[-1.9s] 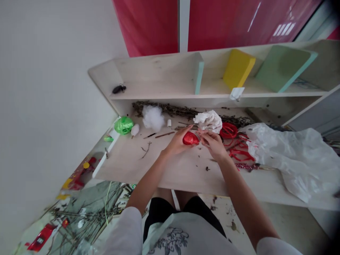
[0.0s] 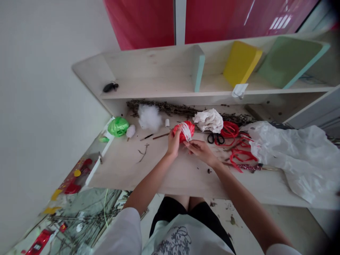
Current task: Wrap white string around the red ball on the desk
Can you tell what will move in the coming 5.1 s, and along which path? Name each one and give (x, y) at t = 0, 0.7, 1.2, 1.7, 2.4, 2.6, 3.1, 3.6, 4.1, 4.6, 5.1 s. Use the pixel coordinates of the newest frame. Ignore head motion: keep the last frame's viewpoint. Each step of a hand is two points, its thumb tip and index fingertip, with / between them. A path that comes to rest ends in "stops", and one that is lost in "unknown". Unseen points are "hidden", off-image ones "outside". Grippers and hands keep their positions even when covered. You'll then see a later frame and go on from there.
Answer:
red ball: (184, 131) (185, 132) (184, 133) (174, 127) (169, 126) (169, 126) (169, 126) (168, 126) (168, 127) (180, 129) (184, 128)
left hand: (180, 125)/(182, 127) (179, 127)/(182, 125) (175, 125)/(180, 124) (167, 122)/(171, 123) (158, 123)/(166, 119) (159, 124)/(167, 120) (159, 124)/(169, 121) (158, 124)/(169, 121) (159, 124)/(170, 121) (169, 122)/(179, 122) (179, 126)/(183, 124)
right hand: (185, 144)/(189, 151) (193, 138)/(195, 146) (188, 143)/(192, 147) (189, 143)/(187, 145) (189, 144)/(187, 142) (190, 144)/(187, 142) (190, 144)/(187, 142) (198, 141)/(194, 134) (197, 141)/(192, 136) (185, 146)/(187, 138) (189, 142)/(190, 140)

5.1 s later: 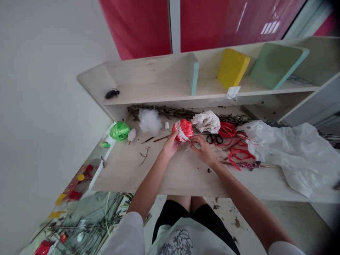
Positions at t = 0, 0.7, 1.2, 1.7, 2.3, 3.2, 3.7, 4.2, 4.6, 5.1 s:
red ball: (183, 130) (180, 129) (178, 130) (182, 132) (179, 129) (178, 130) (189, 142) (194, 148) (190, 142) (181, 133)
left hand: (178, 128)/(182, 126) (172, 124)/(179, 124) (169, 125)/(184, 126) (173, 125)/(186, 126) (169, 125)/(182, 127) (168, 126)/(184, 128) (186, 133)/(189, 131) (195, 156)/(195, 142) (192, 150)/(194, 135) (189, 135)/(181, 125)
right hand: (189, 143)/(190, 141) (192, 139)/(192, 143) (190, 140)/(192, 146) (191, 142)/(189, 143) (195, 139)/(193, 138) (191, 141)/(193, 146) (194, 139)/(195, 141) (199, 135)/(198, 134) (198, 135)/(199, 135) (196, 136)/(199, 142)

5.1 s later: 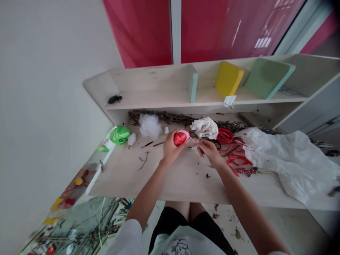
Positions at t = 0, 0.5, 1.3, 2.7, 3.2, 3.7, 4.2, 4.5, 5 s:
red ball: (181, 138) (181, 136) (185, 142) (180, 146) (189, 145) (179, 134) (178, 136) (176, 135) (172, 133)
spindle of white string: (195, 149) (197, 151) (199, 152) (199, 156) (206, 158) (205, 164) (211, 180) (210, 181) (199, 167)
left hand: (188, 140)/(181, 130) (180, 132)/(180, 135) (178, 133)/(186, 136) (177, 134)/(184, 137) (194, 154)/(190, 138) (181, 137)/(177, 132) (176, 131)/(175, 131) (172, 131)/(172, 131) (164, 131)/(174, 130)
right hand: (195, 141)/(198, 147) (188, 147)/(191, 154) (193, 144)/(196, 151) (191, 148)/(198, 155) (199, 139)/(200, 144) (193, 145)/(193, 144) (194, 142)/(193, 147) (188, 146)/(189, 151) (194, 143)/(199, 150)

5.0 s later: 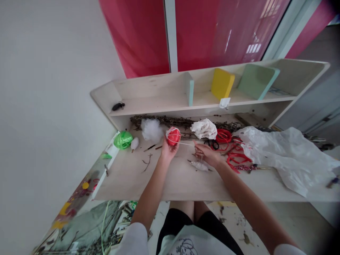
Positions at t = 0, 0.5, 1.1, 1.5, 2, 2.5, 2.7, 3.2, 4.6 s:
red ball: (173, 136) (183, 143) (189, 145) (186, 142) (184, 142) (181, 138) (179, 137) (175, 136) (179, 142)
spindle of white string: (200, 166) (202, 164) (201, 160) (201, 160) (201, 160) (193, 158) (194, 160) (195, 155) (202, 146)
left hand: (165, 134)/(175, 133) (176, 133)/(182, 136) (195, 151)/(190, 139) (189, 144)/(186, 138) (185, 139)/(183, 141) (176, 133)/(179, 135) (173, 132)/(178, 134) (168, 132)/(176, 135) (174, 132)/(179, 136)
right hand: (194, 143)/(200, 150) (206, 135)/(207, 139) (204, 137)/(202, 139) (198, 142)/(199, 146) (193, 145)/(192, 150) (188, 149)/(192, 156) (188, 149)/(192, 156) (190, 147)/(192, 153) (211, 132)/(216, 141)

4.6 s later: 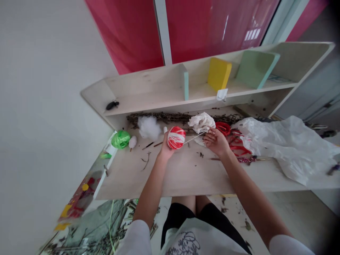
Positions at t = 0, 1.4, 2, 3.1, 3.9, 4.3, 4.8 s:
red ball: (176, 138) (185, 137) (187, 139) (181, 134) (180, 133) (184, 136) (186, 137)
left hand: (170, 129)/(176, 133) (187, 138)/(185, 134) (190, 140)/(186, 133) (175, 130)/(178, 135) (170, 129)/(178, 133) (177, 130)/(183, 137) (180, 132)/(185, 134)
right hand: (209, 126)/(214, 134) (193, 139)/(192, 146) (200, 134)/(202, 139) (185, 144)/(185, 151) (186, 144)/(189, 151) (186, 145)/(189, 151) (187, 142)/(190, 152)

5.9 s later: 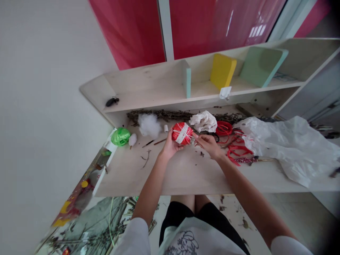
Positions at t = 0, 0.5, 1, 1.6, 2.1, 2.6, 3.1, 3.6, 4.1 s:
red ball: (182, 134) (184, 135) (190, 138) (185, 135) (181, 133) (180, 133) (179, 132) (174, 130) (187, 137)
spindle of white string: hidden hidden (196, 146) (193, 145) (191, 147) (184, 153) (184, 153) (199, 163) (210, 165)
left hand: (172, 127)/(185, 131) (172, 130)/(189, 134) (183, 131)/(186, 136) (186, 133)/(186, 134) (179, 129)/(181, 130) (168, 127)/(182, 129) (168, 126)/(178, 126) (163, 127)/(177, 126) (177, 128)/(186, 132)
right hand: (195, 136)/(195, 144) (193, 138)/(196, 145) (196, 136)/(198, 144) (193, 139)/(192, 147) (191, 139)/(191, 147) (192, 137)/(194, 145) (192, 137)/(195, 143) (206, 125)/(208, 136) (206, 127)/(208, 130)

